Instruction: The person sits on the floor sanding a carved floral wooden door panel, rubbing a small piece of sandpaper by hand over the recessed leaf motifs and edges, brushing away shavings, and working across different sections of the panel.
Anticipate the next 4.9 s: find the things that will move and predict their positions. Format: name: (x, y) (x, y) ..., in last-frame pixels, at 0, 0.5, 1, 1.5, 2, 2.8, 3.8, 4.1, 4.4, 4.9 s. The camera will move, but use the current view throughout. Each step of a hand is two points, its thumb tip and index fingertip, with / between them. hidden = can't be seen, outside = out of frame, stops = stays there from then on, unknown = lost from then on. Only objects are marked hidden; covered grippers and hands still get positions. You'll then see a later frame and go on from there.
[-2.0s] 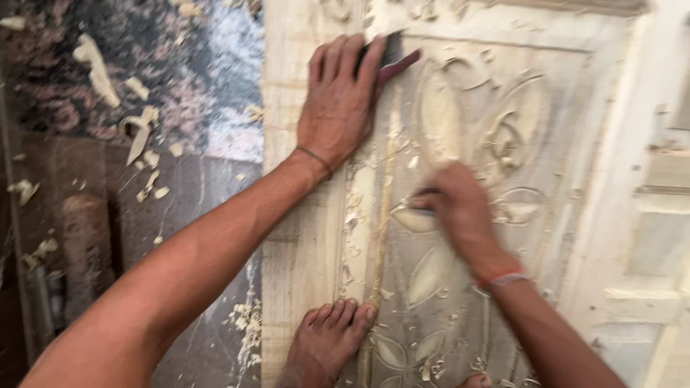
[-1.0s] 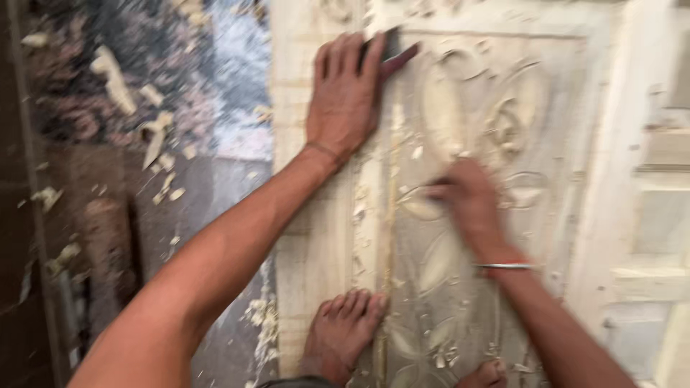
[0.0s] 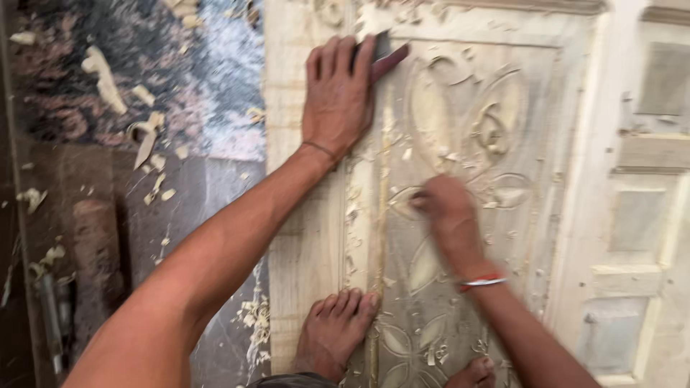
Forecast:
small folded sandpaper piece: (418, 200) (430, 216) (432, 220) (400, 226) (415, 229) (408, 232) (411, 231) (411, 230) (415, 231) (388, 225)
right hand: (424, 196)/(429, 194) (437, 206)/(439, 203) (440, 235)/(434, 207) (419, 226)/(413, 207) (413, 240)/(402, 221) (408, 237)/(404, 215) (411, 236)/(406, 210) (420, 237)/(408, 212) (422, 242)/(407, 218) (414, 230)/(405, 206)

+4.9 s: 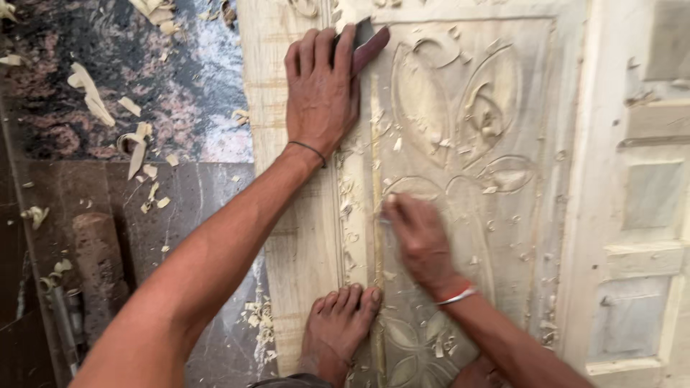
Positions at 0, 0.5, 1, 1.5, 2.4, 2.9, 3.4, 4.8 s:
small folded sandpaper piece: (385, 213) (429, 209) (402, 215) (431, 207) (410, 219) (390, 213) (410, 195) (433, 197)
right hand: (413, 216)/(401, 193) (436, 222)/(418, 200) (430, 220)/(418, 197) (436, 218)/(424, 195) (416, 230)/(401, 209) (413, 218)/(404, 202) (414, 202)/(407, 184) (440, 207)/(432, 184)

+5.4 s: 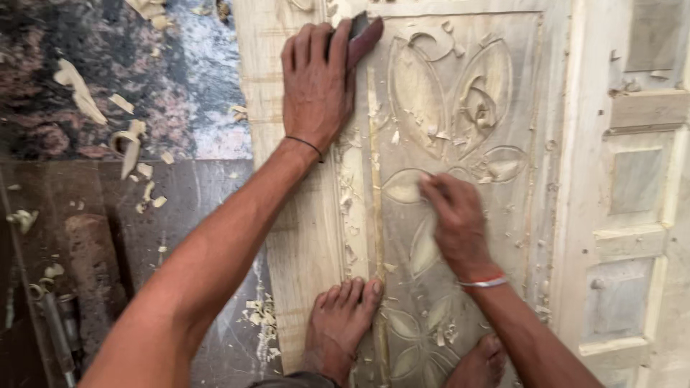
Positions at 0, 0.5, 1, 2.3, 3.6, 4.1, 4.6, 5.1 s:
small folded sandpaper piece: (425, 188) (412, 182) (472, 198) (412, 249) (411, 246) (426, 228) (412, 248) (423, 229)
large folded maroon sandpaper: (363, 38) (365, 37) (361, 37) (334, 45) (333, 52) (336, 47) (340, 39) (337, 46)
left hand: (346, 68)/(343, 19) (345, 66)/(343, 19) (347, 68)/(341, 18) (324, 67)/(319, 24) (330, 67)/(323, 23) stops
right hand: (423, 198)/(415, 177) (426, 188)/(420, 174) (475, 193)/(463, 189) (403, 248)/(416, 245) (410, 230)/(418, 247) (412, 227)/(418, 239) (410, 228)/(418, 239) (419, 221)/(424, 243)

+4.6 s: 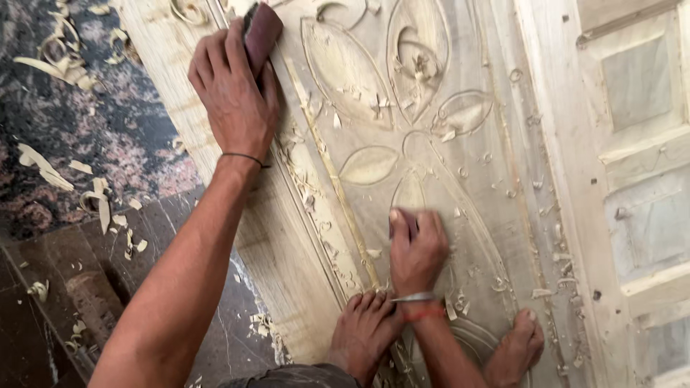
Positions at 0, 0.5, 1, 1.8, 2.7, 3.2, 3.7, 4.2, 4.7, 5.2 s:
small folded sandpaper piece: (404, 223) (412, 201) (411, 208) (410, 244) (413, 250) (406, 221) (410, 249) (406, 218) (409, 234) (408, 207)
right hand: (397, 203)/(410, 212) (405, 193)/(417, 214) (398, 201)/(411, 215) (397, 222)/(404, 225) (396, 231)/(408, 238) (396, 226)/(402, 228) (394, 223)/(400, 227) (394, 214)/(406, 225) (393, 213)/(404, 221) (404, 191)/(412, 206)

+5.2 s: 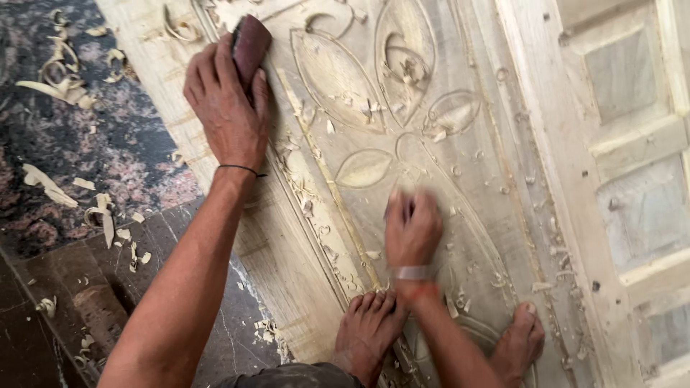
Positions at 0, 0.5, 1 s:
small folded sandpaper piece: (404, 207) (418, 178) (407, 202)
right hand: (400, 191)/(408, 206) (408, 174)/(412, 190) (399, 189)/(407, 202)

